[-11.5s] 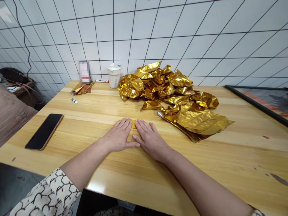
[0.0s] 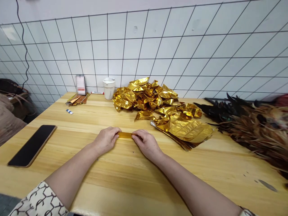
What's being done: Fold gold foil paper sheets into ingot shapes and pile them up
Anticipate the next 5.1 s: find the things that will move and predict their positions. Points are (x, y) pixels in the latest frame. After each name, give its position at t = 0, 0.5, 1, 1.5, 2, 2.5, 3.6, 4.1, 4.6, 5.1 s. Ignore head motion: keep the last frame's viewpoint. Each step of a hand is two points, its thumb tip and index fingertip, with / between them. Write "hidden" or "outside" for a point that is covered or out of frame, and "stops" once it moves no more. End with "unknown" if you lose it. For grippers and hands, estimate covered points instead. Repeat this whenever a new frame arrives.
left hand: (117, 135)/(121, 134) (118, 135)/(122, 128) (129, 149)/(127, 131) (129, 151)/(124, 131) (130, 160)/(124, 130) (126, 155)/(119, 131) (132, 157)/(127, 131) (130, 155)/(120, 130) (129, 154)/(115, 131) (126, 151)/(110, 132)
right hand: (132, 134)/(129, 137) (132, 133)/(128, 129) (122, 141)/(121, 129) (122, 143)/(123, 130) (118, 147)/(121, 131) (122, 148)/(124, 132) (119, 144)/(121, 129) (120, 145)/(123, 131) (124, 147)/(128, 132) (129, 144)/(134, 135)

